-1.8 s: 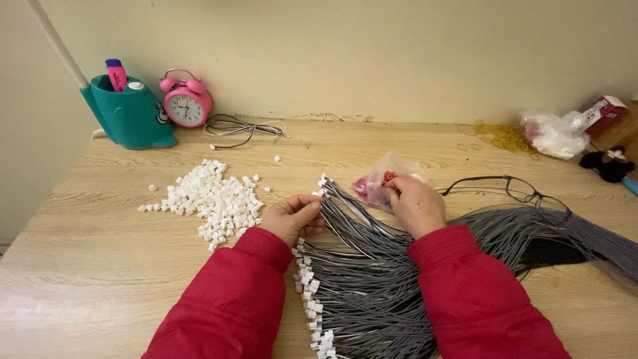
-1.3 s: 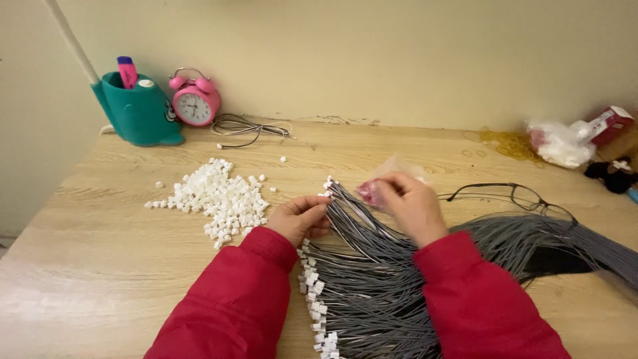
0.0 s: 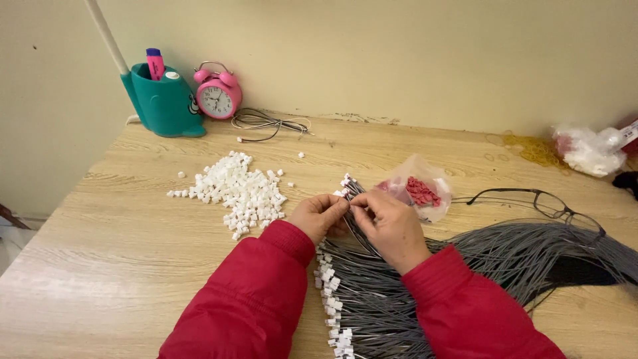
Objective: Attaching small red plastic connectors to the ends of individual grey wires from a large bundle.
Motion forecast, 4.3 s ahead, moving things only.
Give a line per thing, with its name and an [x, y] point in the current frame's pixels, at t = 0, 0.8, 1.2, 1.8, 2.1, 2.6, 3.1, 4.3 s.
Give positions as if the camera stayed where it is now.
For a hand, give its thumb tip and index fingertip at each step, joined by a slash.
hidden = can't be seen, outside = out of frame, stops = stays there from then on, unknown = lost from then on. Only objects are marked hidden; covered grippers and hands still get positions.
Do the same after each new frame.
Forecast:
grey wire with white plug: [353, 225] [346, 211] [349, 207] [348, 205] [348, 204] [346, 206] stops
left hand: [345, 205]/[346, 207] [343, 202]/[344, 195] [348, 205]/[347, 202] [348, 206]/[342, 194] [345, 205]/[342, 193] [344, 205]/[339, 194] stops

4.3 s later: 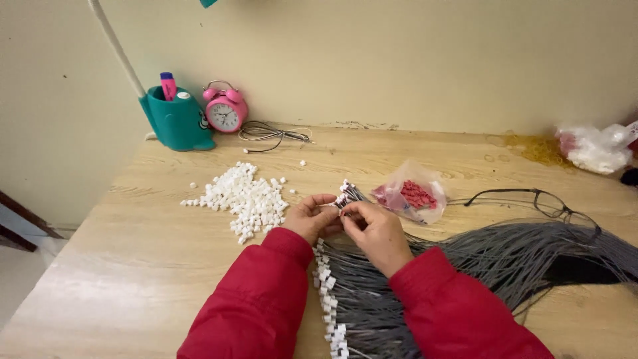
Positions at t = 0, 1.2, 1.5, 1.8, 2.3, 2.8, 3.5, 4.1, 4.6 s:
grey wire with white plug: hidden hidden hidden hidden hidden hidden [337, 234] [348, 235] [351, 237]
right hand: [344, 219]/[342, 212] [348, 216]/[348, 210] [346, 215]/[346, 206] [344, 217]/[342, 209] [342, 216]/[341, 211] [345, 216]/[342, 205] [346, 240]/[349, 241] [352, 228]/[350, 227] [392, 195]/[391, 193]

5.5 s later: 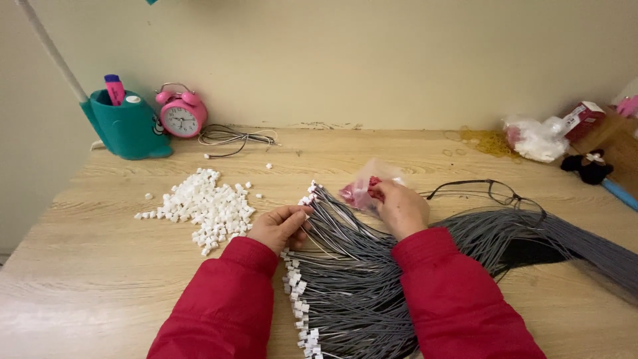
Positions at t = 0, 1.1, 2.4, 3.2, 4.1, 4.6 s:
grey wire with white plug: [319, 240] [322, 243] [321, 238] [323, 239] [321, 240] [307, 215]
small red plastic connector: [371, 189] [325, 203] [319, 207] [312, 217] [308, 219] [305, 217]
right hand: [374, 202]/[373, 193] [329, 205]/[332, 200] [321, 213]/[319, 204] [315, 221]/[310, 204] [311, 225]/[306, 215] [307, 226]/[309, 217]

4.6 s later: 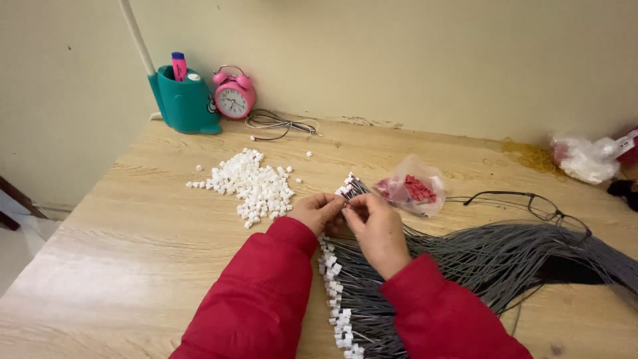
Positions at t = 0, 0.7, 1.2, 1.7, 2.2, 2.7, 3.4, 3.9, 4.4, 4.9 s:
right hand: [347, 212]/[349, 205] [346, 216]/[349, 210] [347, 216]/[348, 211] [347, 216]/[346, 209] [349, 215]/[347, 208] [344, 215]/[343, 207] [353, 209]/[352, 204] [355, 210]/[352, 203] [421, 192]/[418, 187] [409, 200]/[409, 197]

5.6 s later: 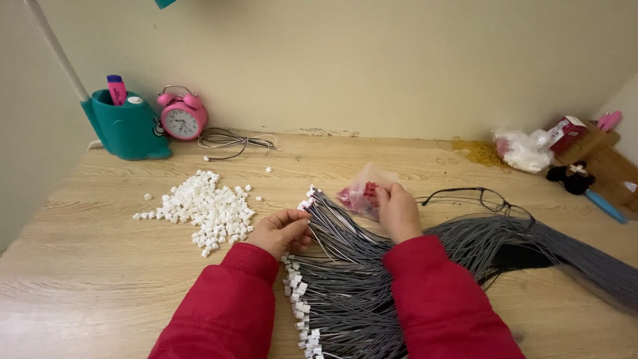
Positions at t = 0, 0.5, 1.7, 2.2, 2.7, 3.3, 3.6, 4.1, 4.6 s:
grey wire with white plug: [323, 245] [322, 246] [319, 243] [318, 241] [320, 240] [307, 220] stops
small red plastic connector: [379, 188] [380, 188] [314, 212] [309, 216] [308, 215] [306, 220] stops
right hand: [378, 188]/[383, 195] [378, 189]/[376, 194] [316, 207]/[314, 216] [311, 223]/[313, 211] [309, 221]/[308, 212] [310, 229]/[312, 224] [312, 228]/[314, 226] [312, 229]/[315, 224] [311, 227]/[310, 222]

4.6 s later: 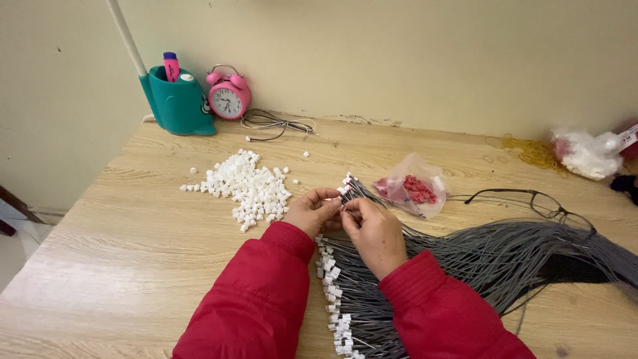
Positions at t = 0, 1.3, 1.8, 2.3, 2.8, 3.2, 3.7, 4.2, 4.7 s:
right hand: [348, 214]/[348, 209] [345, 210]/[339, 205] [339, 221]/[332, 217] [342, 239]/[349, 240] [353, 221]/[359, 220] [406, 185]/[407, 182] [406, 203]/[404, 197] stops

